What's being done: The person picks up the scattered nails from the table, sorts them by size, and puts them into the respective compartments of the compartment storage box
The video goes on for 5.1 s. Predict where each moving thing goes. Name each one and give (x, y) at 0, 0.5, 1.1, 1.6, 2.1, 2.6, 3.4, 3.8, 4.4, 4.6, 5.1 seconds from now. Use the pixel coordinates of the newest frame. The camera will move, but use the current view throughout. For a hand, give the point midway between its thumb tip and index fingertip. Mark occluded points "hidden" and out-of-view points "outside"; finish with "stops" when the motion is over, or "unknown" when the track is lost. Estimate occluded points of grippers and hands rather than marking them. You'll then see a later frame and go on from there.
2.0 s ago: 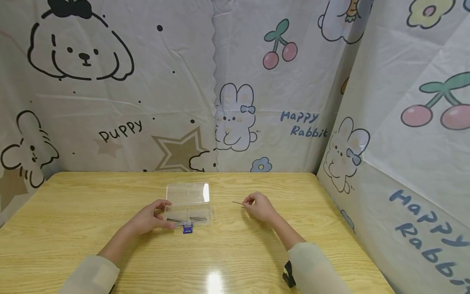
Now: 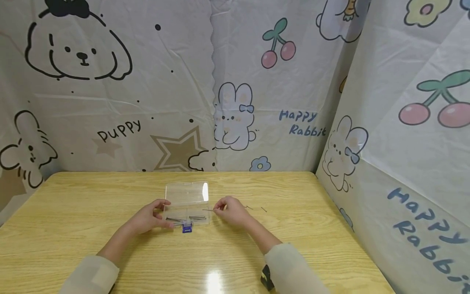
long metal nail: (209, 210) (200, 213) (197, 215) (197, 216) (197, 217) (197, 217) hidden hidden hidden hidden hidden
right hand: (214, 209) (207, 212) (203, 213) (203, 214) (211, 209) (231, 204) (257, 203) (264, 206) (264, 209) (264, 209) (259, 206)

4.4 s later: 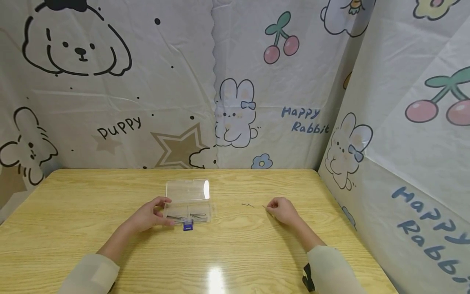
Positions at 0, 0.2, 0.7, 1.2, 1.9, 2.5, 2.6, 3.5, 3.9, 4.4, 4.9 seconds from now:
short metal nail: (265, 207) (264, 207) (260, 205) (249, 203) (236, 204) (221, 204) (218, 204) (201, 205) (197, 206) stops
right hand: (266, 207) (266, 207) (260, 204) (250, 203) (236, 203) (222, 205) (219, 205) (203, 207) (199, 206) stops

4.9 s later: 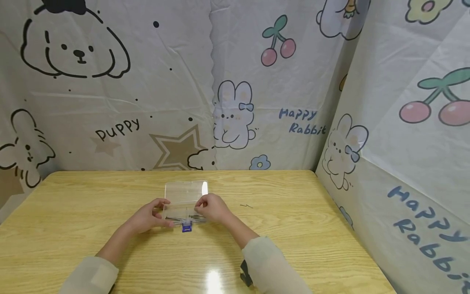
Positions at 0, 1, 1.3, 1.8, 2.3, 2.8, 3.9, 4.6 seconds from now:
short metal nail: (249, 206) hidden hidden hidden (250, 207) (250, 206) (244, 204) (225, 202)
right hand: (197, 207) (225, 200) (235, 200) (247, 202) (252, 205) (251, 206) (247, 204) (227, 203)

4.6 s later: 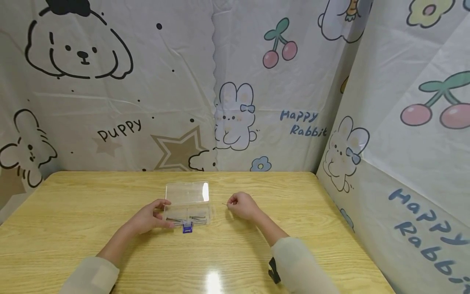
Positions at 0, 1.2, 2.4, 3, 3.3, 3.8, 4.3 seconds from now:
short metal nail: (225, 203) (202, 206) (200, 209) stops
right hand: (228, 204) (205, 207) (203, 207) (221, 200) (234, 200) (247, 204) (245, 205)

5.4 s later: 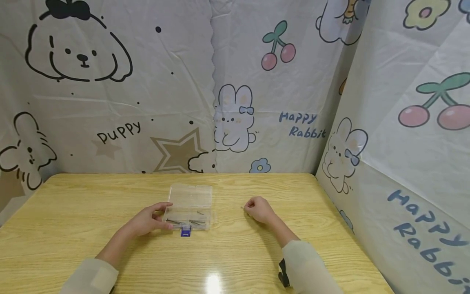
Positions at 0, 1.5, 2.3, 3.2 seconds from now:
short metal nail: (243, 207) (229, 204) (216, 205) (206, 208)
right hand: (245, 207) (230, 203) (218, 204) (209, 207)

